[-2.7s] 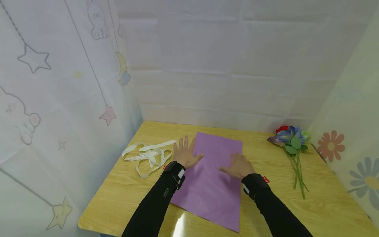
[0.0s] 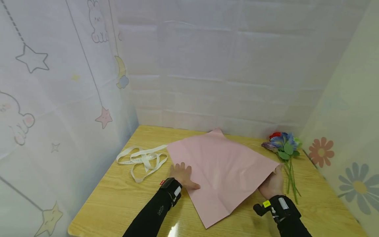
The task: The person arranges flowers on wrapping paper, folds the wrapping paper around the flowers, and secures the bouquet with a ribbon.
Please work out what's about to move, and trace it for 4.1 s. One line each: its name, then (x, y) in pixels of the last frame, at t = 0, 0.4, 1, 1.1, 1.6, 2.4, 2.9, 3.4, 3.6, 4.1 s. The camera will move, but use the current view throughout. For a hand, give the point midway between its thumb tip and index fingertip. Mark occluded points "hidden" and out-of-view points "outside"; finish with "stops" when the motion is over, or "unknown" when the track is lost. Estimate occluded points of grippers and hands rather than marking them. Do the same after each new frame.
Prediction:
blue iris flower: (284, 142) (284, 142) (284, 142) (284, 142) (284, 142) (283, 139) (284, 133) (268, 118) (242, 118) (212, 133)
pale green rose: (297, 144) (297, 144) (297, 144) (297, 144) (297, 144) (297, 144) (298, 149) (300, 156) stops

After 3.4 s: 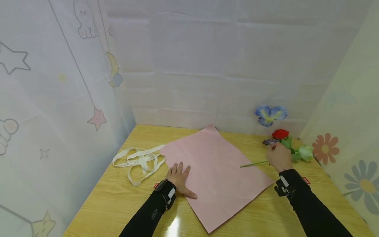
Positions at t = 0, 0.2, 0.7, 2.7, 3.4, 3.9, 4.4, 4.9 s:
blue iris flower: (271, 117) (243, 117) (212, 133) stops
pale green rose: (303, 154) (303, 154) (303, 154) (294, 147) (214, 118) (207, 133) (199, 135) (203, 134)
right hand: (275, 151) (250, 150) (213, 166) (283, 161) (219, 143) (210, 157) (208, 160) (211, 162)

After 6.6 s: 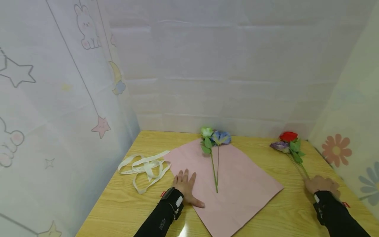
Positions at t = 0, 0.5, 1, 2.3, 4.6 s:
red rose: (289, 138) (293, 128) (298, 117) (216, 130) (218, 129)

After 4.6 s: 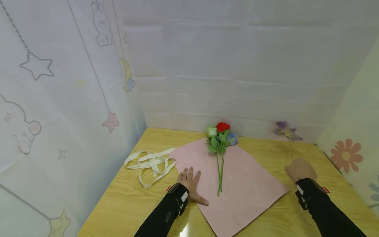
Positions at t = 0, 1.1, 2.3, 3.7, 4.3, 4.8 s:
pink and purple wrapping paper: (226, 183) (226, 183) (226, 183) (227, 172) stops

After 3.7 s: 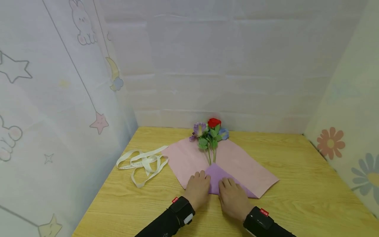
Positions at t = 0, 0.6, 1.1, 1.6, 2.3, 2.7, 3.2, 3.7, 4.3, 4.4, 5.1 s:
pink and purple wrapping paper: (218, 167) (218, 168) (218, 167) (218, 167) (218, 167) (218, 167) (218, 167) (218, 167) (221, 167) (224, 167) (228, 165)
left hand: (210, 187) (213, 186) (192, 190) (201, 187) (204, 198) (217, 197) (197, 187) (198, 180) (203, 171) (209, 169) (225, 188)
right hand: (225, 189) (226, 199) (249, 201) (234, 197) (222, 202) (224, 201) unknown

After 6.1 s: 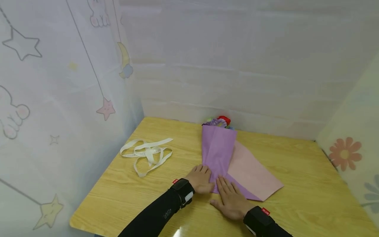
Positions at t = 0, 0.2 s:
left hand: (215, 176) (216, 166)

